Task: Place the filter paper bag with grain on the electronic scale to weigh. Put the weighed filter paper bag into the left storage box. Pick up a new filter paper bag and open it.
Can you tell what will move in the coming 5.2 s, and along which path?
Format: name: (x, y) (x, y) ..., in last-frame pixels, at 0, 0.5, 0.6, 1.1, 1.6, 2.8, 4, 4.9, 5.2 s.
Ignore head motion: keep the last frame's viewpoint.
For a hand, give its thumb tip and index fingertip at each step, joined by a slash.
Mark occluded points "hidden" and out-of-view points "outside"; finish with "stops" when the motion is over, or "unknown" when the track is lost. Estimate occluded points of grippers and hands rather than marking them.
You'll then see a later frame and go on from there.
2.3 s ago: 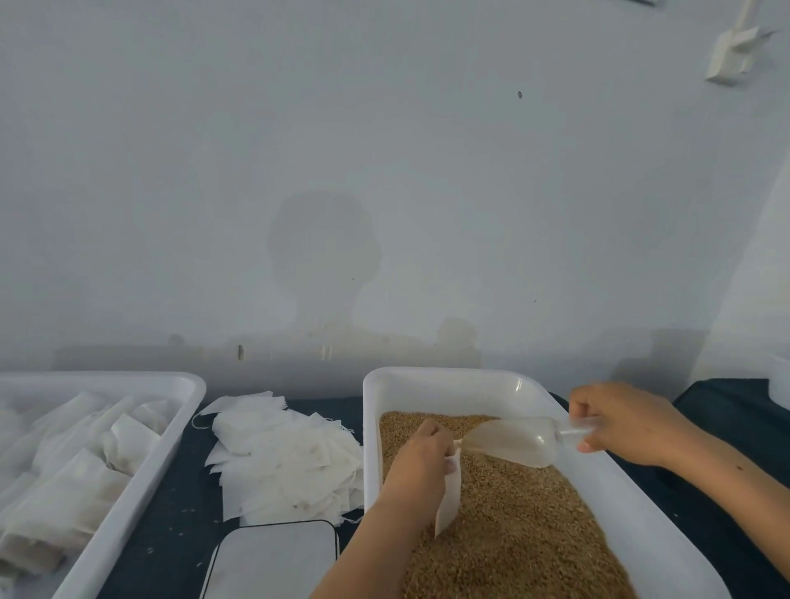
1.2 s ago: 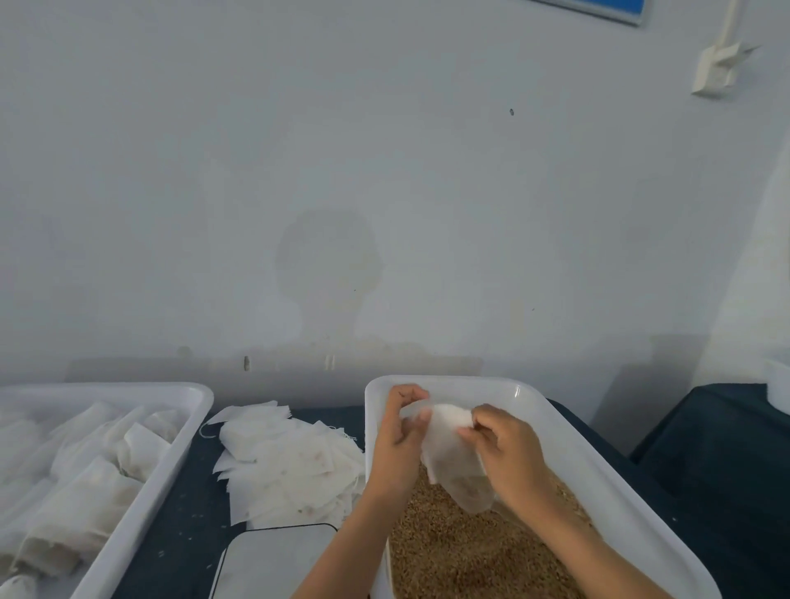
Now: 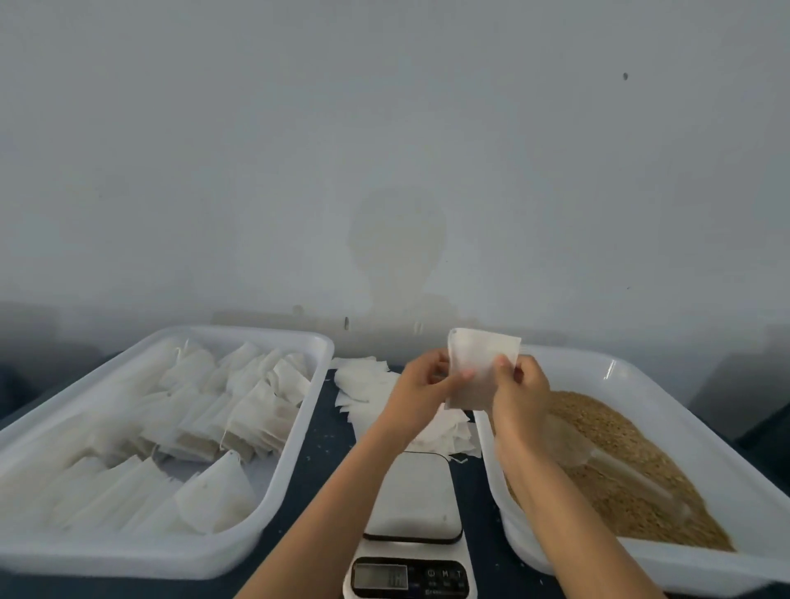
white filter paper bag: (481, 368) (409, 459) (413, 460) (414, 469) (414, 469) (406, 441) (107, 431) hidden hidden
left hand: (465, 364)/(468, 369) (395, 443)/(389, 455) (399, 445)/(385, 462) (342, 435)/(347, 430) (330, 448)/(338, 440) (401, 427)/(393, 424) (62, 441)/(72, 439) (264, 369)/(269, 374) (264, 370)/(268, 379)
right hand: (503, 356)/(502, 377) (428, 435)/(435, 458) (430, 440)/(439, 463) (446, 447)/(439, 431) (453, 447)/(445, 433) (422, 407)/(424, 397) (108, 464)/(105, 464) (385, 417)/(402, 395) (403, 391)/(402, 408)

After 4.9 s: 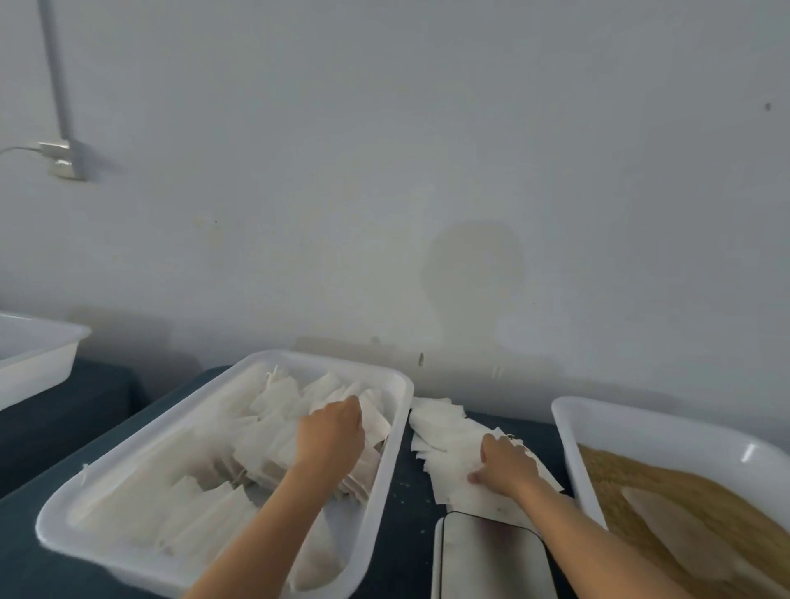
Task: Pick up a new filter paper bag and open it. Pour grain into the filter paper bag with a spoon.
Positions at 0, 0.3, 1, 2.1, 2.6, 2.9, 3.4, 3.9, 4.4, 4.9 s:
clear plastic scoop: (713, 556) (713, 556) (713, 556) (713, 556) (713, 556) (713, 556) (713, 556) (733, 558) (719, 538) outside
white filter paper bag: (481, 463) (485, 461) (617, 424) (716, 514) (716, 516) (708, 519) (708, 546) (687, 522) (654, 491) (665, 511)
left hand: (351, 408)/(354, 414) (351, 410)/(354, 419) (565, 420)/(558, 413) (750, 539)/(724, 524) (720, 511)/(722, 517) (705, 495)/(702, 506) (699, 503)/(679, 502) (650, 462)/(650, 472) (630, 489)/(645, 466) (642, 499)/(660, 496)
right hand: (467, 474)/(484, 451) (488, 448)/(487, 467) (648, 400)/(662, 423) (708, 505)/(713, 514) (707, 485)/(708, 513) (701, 500)/(701, 508) (717, 501)/(714, 517) (782, 561)/(762, 545) (734, 534)/(736, 535) outside

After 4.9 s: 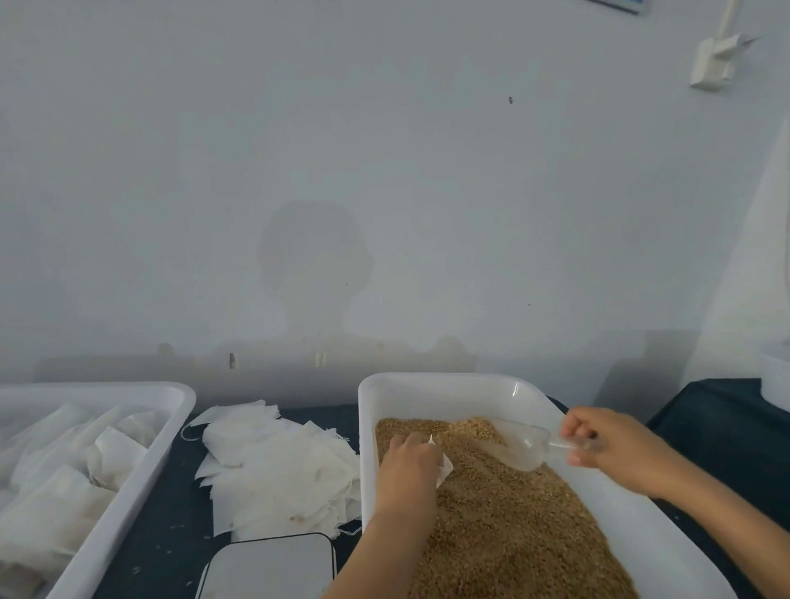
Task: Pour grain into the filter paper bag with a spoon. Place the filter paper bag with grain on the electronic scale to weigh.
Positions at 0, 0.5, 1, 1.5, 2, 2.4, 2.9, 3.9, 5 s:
clear plastic scoop: (525, 445) (520, 445) (501, 422) (499, 446) (483, 500) stops
white filter paper bag: (442, 467) (450, 478) (446, 482) (438, 476) (440, 461) (416, 438) (273, 504) (272, 559) (264, 542)
left hand: (422, 463)/(438, 454) (446, 470)/(450, 463) (447, 471)/(448, 465) (415, 445)/(427, 444) (409, 420)/(415, 422) (408, 417)/(393, 398) (258, 488)/(230, 528) (185, 553)/(187, 539) (275, 522)/(235, 469)
right hand: (562, 458)/(559, 447) (566, 443)/(556, 427) (538, 397)/(520, 384) (522, 458)/(532, 457) (450, 489)/(443, 451) (426, 426)/(438, 444) (300, 485)/(298, 501) (329, 545)/(332, 513) (273, 508)/(275, 483)

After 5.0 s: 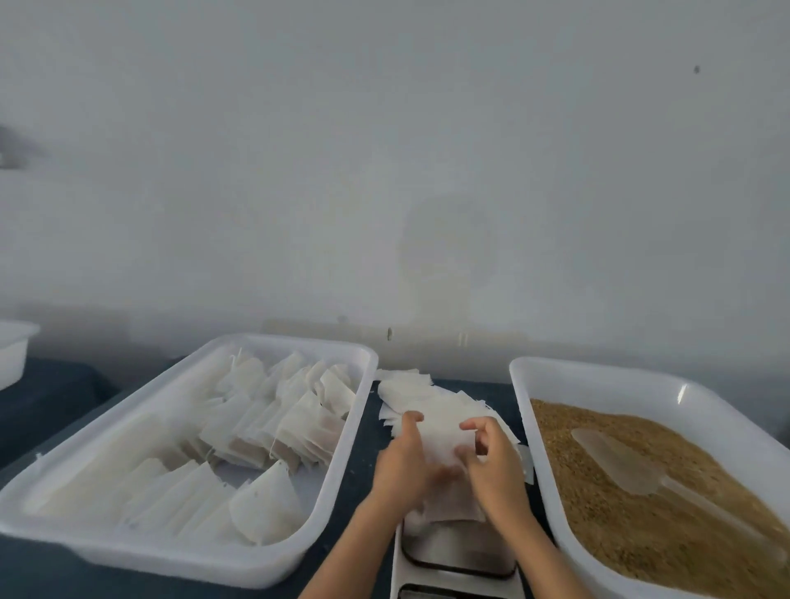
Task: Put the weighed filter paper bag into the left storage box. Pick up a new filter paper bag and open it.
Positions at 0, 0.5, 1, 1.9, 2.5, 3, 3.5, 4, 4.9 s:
white filter paper bag: (448, 472) (315, 385) (174, 446) hidden hidden hidden hidden hidden hidden
white filter paper bag: hidden hidden hidden hidden (456, 430) (454, 428) (522, 365) (632, 439) (633, 449)
left hand: (457, 458)/(421, 413) (303, 374)/(301, 381) (156, 442)/(156, 435) (269, 364)/(271, 355) (361, 383)/(364, 381) (363, 386)/(368, 384) (482, 367)/(479, 376) (629, 421)/(629, 423) (621, 437)/(614, 428)
right hand: (455, 447)/(457, 427) (323, 361)/(320, 350) (201, 458)/(184, 456) (359, 379)/(344, 372) (458, 437)/(462, 416) (471, 434)/(461, 434) (536, 343)/(530, 355) (664, 419)/(676, 427) (632, 438)/(627, 451)

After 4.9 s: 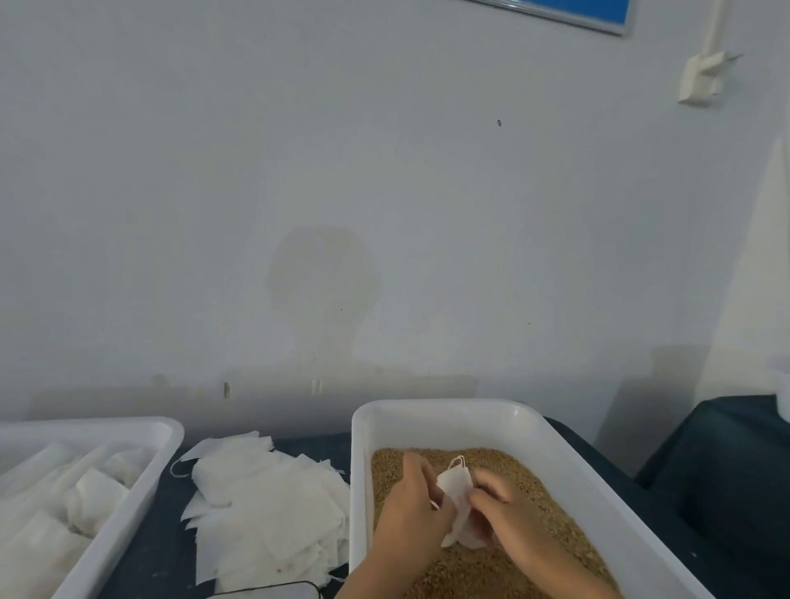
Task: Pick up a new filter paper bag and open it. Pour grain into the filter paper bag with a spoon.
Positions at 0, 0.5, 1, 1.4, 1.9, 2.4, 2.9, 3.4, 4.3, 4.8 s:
clear plastic scoop: (485, 528) (485, 528) (491, 515) (466, 501) (508, 463) (529, 493) (513, 476) (516, 457) (485, 542) (485, 542)
white filter paper bag: (459, 506) (447, 494) (447, 562) (442, 559) (438, 498) (453, 519) (450, 528) (443, 520) (444, 505) (461, 500)
left hand: (448, 494)/(438, 487) (455, 493)/(446, 497) (445, 511)/(448, 495) (443, 507)/(447, 496) (417, 511)/(435, 493) (453, 510)/(449, 503) (458, 511)/(449, 503) (432, 489)/(432, 490) (440, 466)/(433, 472) (463, 477)/(439, 467)
right hand: (461, 491)/(455, 510) (474, 473)/(471, 505) (512, 508)/(513, 514) (467, 490)/(473, 497) (551, 487)/(551, 477) (581, 498)/(574, 484) (560, 453)/(549, 437) (556, 434)/(554, 433) (437, 507)/(431, 489) (451, 495)/(455, 503)

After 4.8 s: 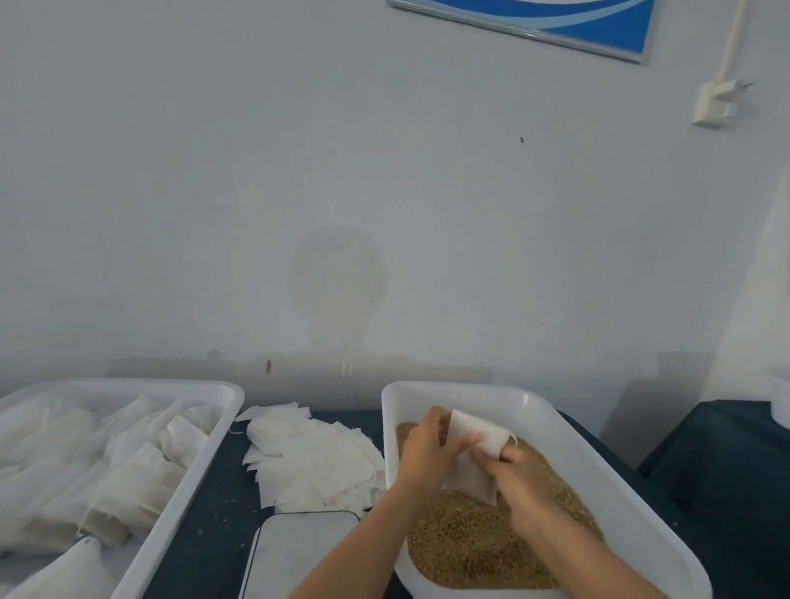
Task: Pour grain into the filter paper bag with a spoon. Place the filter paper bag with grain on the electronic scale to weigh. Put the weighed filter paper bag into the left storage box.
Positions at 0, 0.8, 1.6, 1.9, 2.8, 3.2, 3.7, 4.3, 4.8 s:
white filter paper bag: (475, 456) (312, 515) (309, 529) (309, 529) (303, 552) (267, 585) (64, 497) outside outside
left hand: (478, 435)/(458, 428) (305, 495)/(281, 517) (217, 513)/(227, 509) (220, 520)/(229, 513) (301, 539)/(291, 518) (264, 570)/(252, 560) (54, 488)/(25, 494) outside outside
right hand: (468, 449)/(471, 455) (323, 486)/(329, 498) (353, 519)/(346, 507) (354, 514)/(346, 505) (321, 529)/(333, 544) (278, 540)/(285, 548) (76, 455)/(84, 473) outside outside

